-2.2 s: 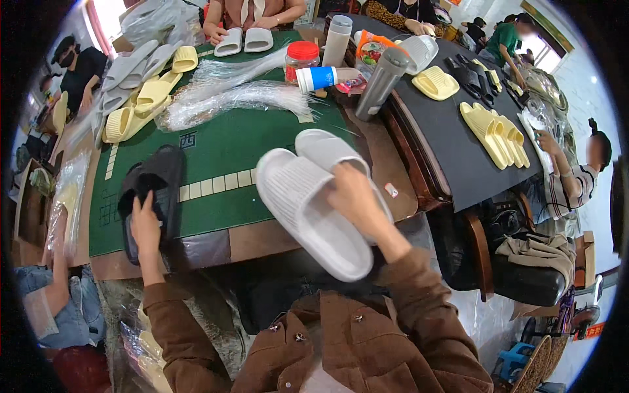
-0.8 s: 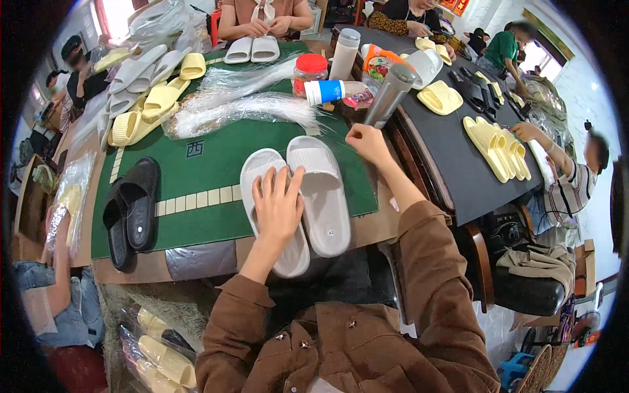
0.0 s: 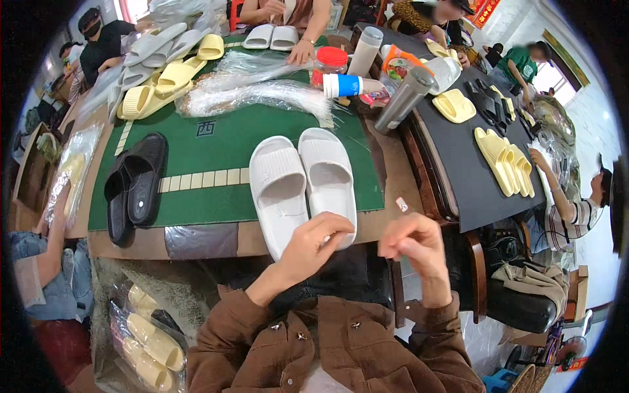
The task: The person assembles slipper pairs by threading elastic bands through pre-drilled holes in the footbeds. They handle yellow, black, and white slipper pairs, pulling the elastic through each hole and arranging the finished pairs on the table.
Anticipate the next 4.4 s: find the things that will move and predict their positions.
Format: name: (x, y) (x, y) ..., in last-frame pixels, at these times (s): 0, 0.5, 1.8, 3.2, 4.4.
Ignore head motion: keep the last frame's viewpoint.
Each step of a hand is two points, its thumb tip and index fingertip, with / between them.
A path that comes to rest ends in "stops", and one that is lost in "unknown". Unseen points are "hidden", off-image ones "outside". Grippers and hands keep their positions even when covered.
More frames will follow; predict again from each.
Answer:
pair of white slippers: (303, 191) (303, 191) (305, 194) (307, 194) (314, 205)
thin clear elastic band: (366, 241) (346, 254) (312, 187) (310, 123) (310, 130)
left hand: (340, 237)/(349, 227) (298, 241)/(298, 233) (321, 205)/(296, 178) (318, 183)/(302, 180) (330, 203)/(311, 195)
right hand: (399, 245)/(393, 243) (382, 226)/(380, 219) (321, 177)/(321, 168) (336, 139)/(350, 137) (320, 119)/(320, 124)

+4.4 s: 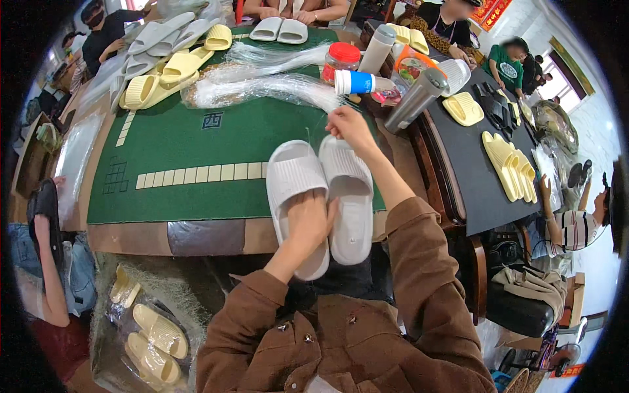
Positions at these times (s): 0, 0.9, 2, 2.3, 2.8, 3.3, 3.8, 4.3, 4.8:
thin clear elastic band: (318, 126) (312, 130) (320, 128) (319, 130) (317, 130) (318, 133) (316, 136) (330, 136) hidden
left hand: (338, 201)/(318, 193) (303, 152)/(300, 136) (315, 128)/(314, 129) (313, 134)/(314, 132) (309, 130)/(309, 131) (313, 134)/(312, 134) (312, 138)/(311, 138) (325, 184)/(337, 156) (322, 186)/(337, 161)
right hand: (329, 116)/(329, 120) (321, 122)/(314, 125) (323, 130)/(320, 126) (324, 133)/(323, 131) (325, 133)/(325, 131) (324, 136)/(325, 134) (322, 133)/(321, 128) (367, 130)/(366, 122) (493, 159)/(491, 153)

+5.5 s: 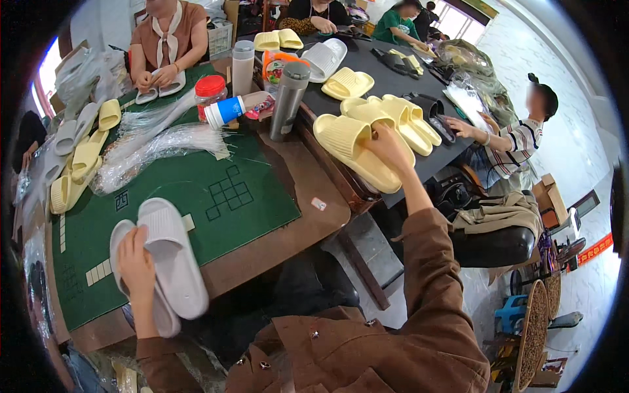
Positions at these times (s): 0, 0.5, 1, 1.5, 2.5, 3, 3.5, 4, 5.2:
pair of white slippers: (159, 263) (96, 280) (94, 286) stops
pair of yellow slippers: (364, 145) (255, 224) (222, 230) (238, 230) (230, 228) (231, 228) stops
thin clear elastic band: hidden hidden hidden hidden hidden (246, 143) (327, 223) (304, 270) (237, 215)
left hand: (141, 254)/(140, 227) (84, 275)/(73, 255) (187, 223)/(179, 206) (235, 214)/(225, 197) (231, 216)/(222, 196) (232, 214)/(225, 196) (230, 213)/(221, 193) (282, 281)/(283, 261) (252, 236)/(221, 211)
right hand: (361, 141)/(370, 134) (253, 218)/(262, 213) (234, 204)/(235, 204) (219, 187)/(220, 182) (300, 192)/(300, 191) (258, 149)/(260, 148) (378, 216)/(370, 207) (349, 274)/(340, 280) (240, 214)/(244, 211)

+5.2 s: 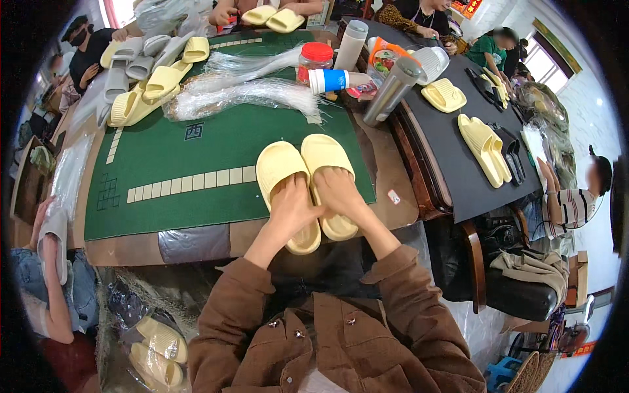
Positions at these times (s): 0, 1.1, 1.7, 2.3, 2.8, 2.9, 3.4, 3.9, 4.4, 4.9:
thin clear elastic band: (313, 182) hidden (304, 132) (290, 137) (306, 131) (304, 133) (303, 129) (298, 132) (300, 132) (298, 138)
left hand: (322, 206)/(300, 172) (320, 196)/(298, 171) (322, 196)/(297, 173) (326, 196)/(301, 176) (295, 194)/(298, 183) (294, 166)/(295, 153) (301, 132)/(302, 131) (294, 131)/(297, 132) (296, 133)/(298, 136) (295, 134)/(296, 138)
right hand: (316, 181)/(319, 180) (337, 189)/(335, 182) (305, 133)/(309, 132) (291, 137)/(292, 135) (311, 126)/(310, 122) (309, 127)/(310, 121) (307, 129)/(307, 127) (306, 135)/(305, 132) stops

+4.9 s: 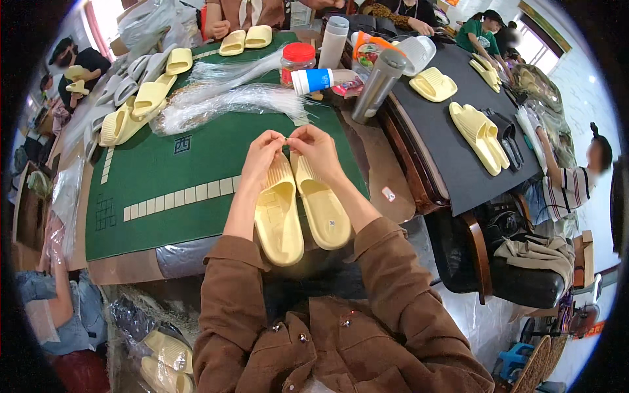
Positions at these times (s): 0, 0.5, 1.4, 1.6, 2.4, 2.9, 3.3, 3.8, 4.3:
pair of yellow slippers: (299, 204) (299, 204) (275, 197) (192, 199) (117, 215) stops
pair of yellow slippers: (480, 137) (480, 137) (461, 139) (447, 154) (294, 189) (288, 189) (265, 193) (269, 192) (278, 191)
thin clear elastic band: hidden hidden hidden hidden hidden hidden (296, 114) (342, 98) (339, 209)
left hand: (282, 138)/(284, 142) (281, 140)/(281, 139) (273, 215)/(275, 191) (189, 211)/(185, 186) (183, 199)/(180, 179) (307, 192)/(313, 168) (278, 198)/(285, 176) (284, 197)/(291, 170) (322, 207)/(310, 165)
right hand: (291, 140)/(291, 138) (301, 129)/(304, 118) (463, 132)/(462, 128) (454, 148)/(453, 143) (335, 194)/(328, 190) (392, 204)/(387, 198) (295, 122)/(301, 118) (376, 100)/(373, 105) (369, 213)/(370, 204)

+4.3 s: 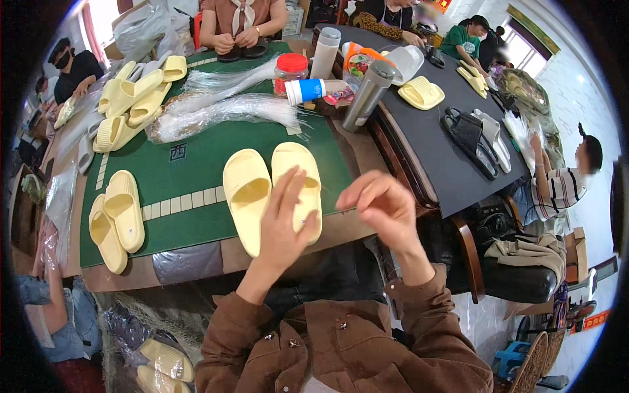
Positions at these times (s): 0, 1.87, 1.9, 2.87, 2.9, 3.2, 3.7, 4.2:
thin clear elastic band: (332, 212) (279, 202) (279, 202) (290, 138) (288, 139) (269, 139) (259, 153) (259, 149)
left hand: (315, 213)/(302, 172) (296, 260)/(305, 229) (296, 260)/(305, 230) (284, 213)/(272, 194) (284, 212)/(271, 193) (292, 213)/(277, 191) (296, 219)/(285, 197) (254, 169)/(252, 156)
right hand: (361, 215)/(361, 206) (281, 189)/(285, 188) (281, 189)/(285, 189) (294, 143)/(301, 140) (292, 143)/(300, 140) (272, 136)/(271, 137) (255, 159)/(269, 151) (262, 146)/(268, 143)

